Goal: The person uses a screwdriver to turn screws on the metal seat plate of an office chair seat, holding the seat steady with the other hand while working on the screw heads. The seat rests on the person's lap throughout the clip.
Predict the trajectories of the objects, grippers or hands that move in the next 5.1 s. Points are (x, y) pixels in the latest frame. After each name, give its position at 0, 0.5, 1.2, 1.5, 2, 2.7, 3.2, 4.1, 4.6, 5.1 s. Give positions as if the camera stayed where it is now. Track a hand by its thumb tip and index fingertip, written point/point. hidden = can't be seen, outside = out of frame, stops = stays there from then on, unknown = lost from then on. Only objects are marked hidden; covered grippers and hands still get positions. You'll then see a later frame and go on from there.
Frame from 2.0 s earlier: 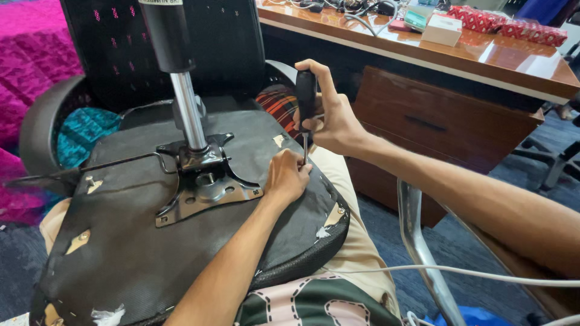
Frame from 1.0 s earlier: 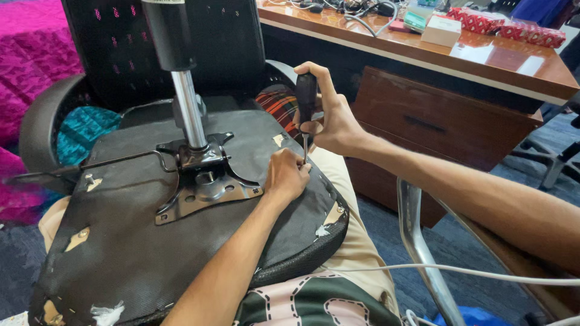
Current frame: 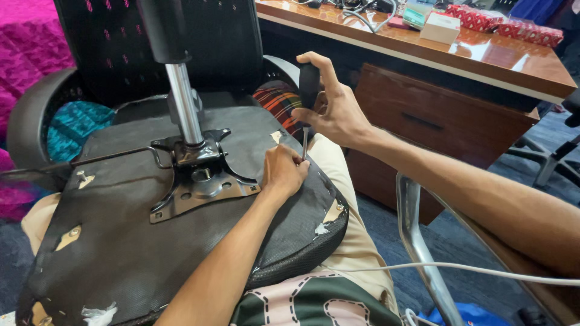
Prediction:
black-handled screwdriver: (308, 102) (305, 106) (303, 104) (305, 105) (304, 104) (303, 104) (294, 107) (306, 98) (301, 101) (298, 100)
right hand: (295, 117)/(303, 61) (294, 118)/(297, 64) (295, 118)/(296, 61) (307, 116)/(295, 63) (308, 122)/(296, 59) (298, 126)/(301, 58) (308, 125)/(287, 60) (298, 111)/(301, 52) (305, 115)/(295, 54) (304, 119)/(289, 57)

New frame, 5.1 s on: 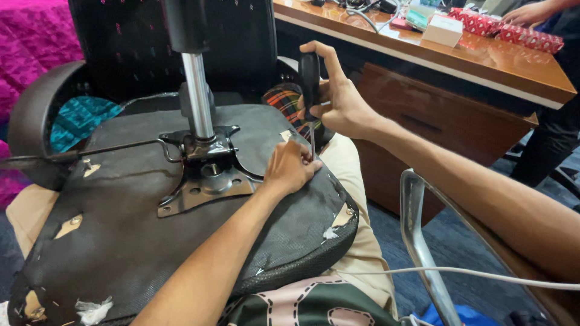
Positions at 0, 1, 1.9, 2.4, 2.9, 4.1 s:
right hand: (316, 116)/(305, 51) (308, 124)/(311, 51) (300, 127)/(307, 53) (301, 128)/(308, 54) (310, 123)/(305, 56) (312, 125)/(308, 57)

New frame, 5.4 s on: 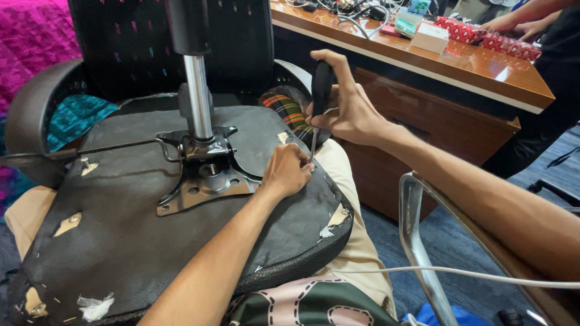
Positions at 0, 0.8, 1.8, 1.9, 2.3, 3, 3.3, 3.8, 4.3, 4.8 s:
right hand: (313, 122)/(313, 55) (303, 127)/(318, 54) (307, 125)/(313, 57) (304, 126)/(308, 59) (305, 128)/(307, 63) (302, 128)/(311, 63) (306, 112)/(317, 56) (313, 117)/(313, 65) (319, 98)/(315, 57) (314, 100)/(317, 57)

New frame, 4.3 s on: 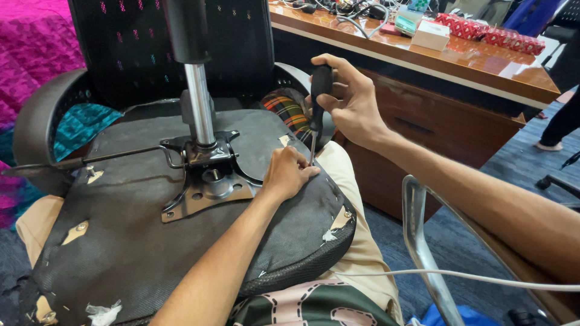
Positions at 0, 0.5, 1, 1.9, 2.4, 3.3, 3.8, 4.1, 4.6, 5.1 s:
right hand: (319, 101)/(313, 61) (313, 103)/(316, 61) (313, 104)/(311, 62) (310, 115)/(303, 63) (307, 120)/(309, 62) (307, 124)/(310, 62) (317, 122)/(318, 59) (310, 120)/(318, 55) (309, 121)/(316, 62) (315, 126)/(309, 70)

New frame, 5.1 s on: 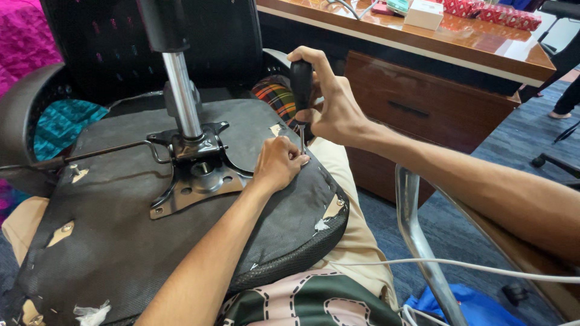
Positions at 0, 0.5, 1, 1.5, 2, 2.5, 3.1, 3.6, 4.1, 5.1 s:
right hand: (304, 116)/(294, 57) (313, 115)/(288, 70) (292, 111)/(302, 46) (293, 116)/(296, 47) (293, 115)/(304, 45) (304, 113)/(298, 44) (290, 112)/(302, 42) (295, 107)/(304, 41) (290, 111)/(299, 43) (290, 105)/(290, 44)

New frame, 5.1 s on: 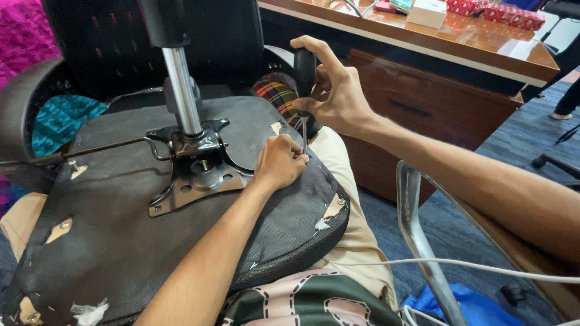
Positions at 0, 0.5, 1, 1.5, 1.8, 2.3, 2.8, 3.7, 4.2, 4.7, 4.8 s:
black-handled screwdriver: (304, 91) (305, 94) (309, 90) (308, 91) (307, 91) (309, 92) (306, 94) (313, 98) (308, 95) (306, 101) (304, 103)
right hand: (294, 103)/(295, 42) (300, 106)/(294, 49) (296, 106)/(305, 37) (294, 107)/(302, 40) (298, 110)/(302, 45) (301, 107)/(308, 41) (294, 114)/(297, 48) (302, 76)/(312, 47) (304, 78)/(300, 53) (314, 89)/(291, 66) (307, 92)/(286, 72)

